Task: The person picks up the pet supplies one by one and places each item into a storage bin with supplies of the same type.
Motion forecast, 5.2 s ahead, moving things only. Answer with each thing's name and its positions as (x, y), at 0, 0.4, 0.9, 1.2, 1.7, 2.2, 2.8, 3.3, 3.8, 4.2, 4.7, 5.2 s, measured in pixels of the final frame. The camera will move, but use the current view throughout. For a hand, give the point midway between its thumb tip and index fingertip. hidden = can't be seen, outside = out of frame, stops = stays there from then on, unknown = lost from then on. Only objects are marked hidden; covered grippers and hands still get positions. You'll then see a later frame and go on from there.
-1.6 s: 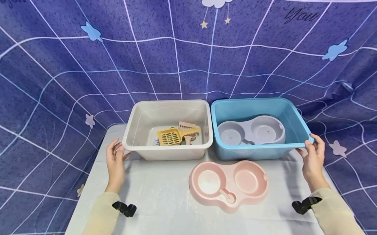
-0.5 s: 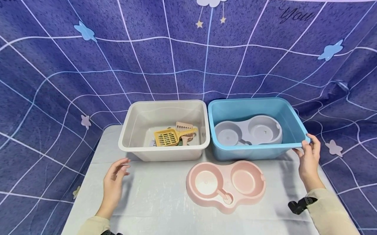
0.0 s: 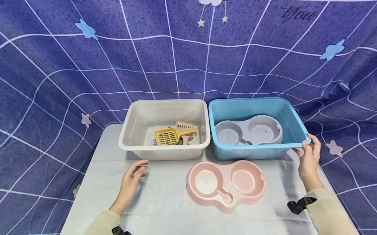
left hand: (142, 164) (157, 166) (170, 171) (174, 174) (180, 176) (183, 177) (187, 174) stops

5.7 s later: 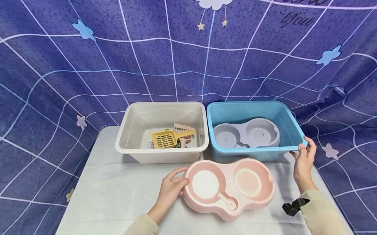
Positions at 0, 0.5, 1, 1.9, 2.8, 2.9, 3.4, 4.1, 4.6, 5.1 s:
pink double pet bowl: (229, 187) (228, 185) (232, 185) (230, 166) (228, 143) (228, 141) (230, 133) (236, 126) (239, 120) (241, 117)
left hand: (183, 173) (180, 172) (179, 171) (173, 155) (175, 134) (175, 132) (179, 123) (189, 113) (196, 108) (203, 102)

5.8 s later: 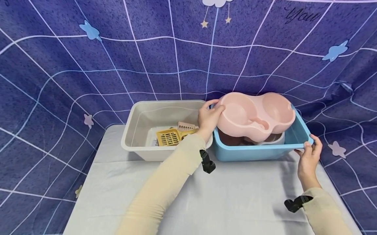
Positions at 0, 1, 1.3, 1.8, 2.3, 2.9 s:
pink double pet bowl: (256, 116) (256, 122) (257, 123) (255, 125) stops
left hand: (218, 103) (221, 111) (224, 114) (218, 119) (213, 120) (211, 125)

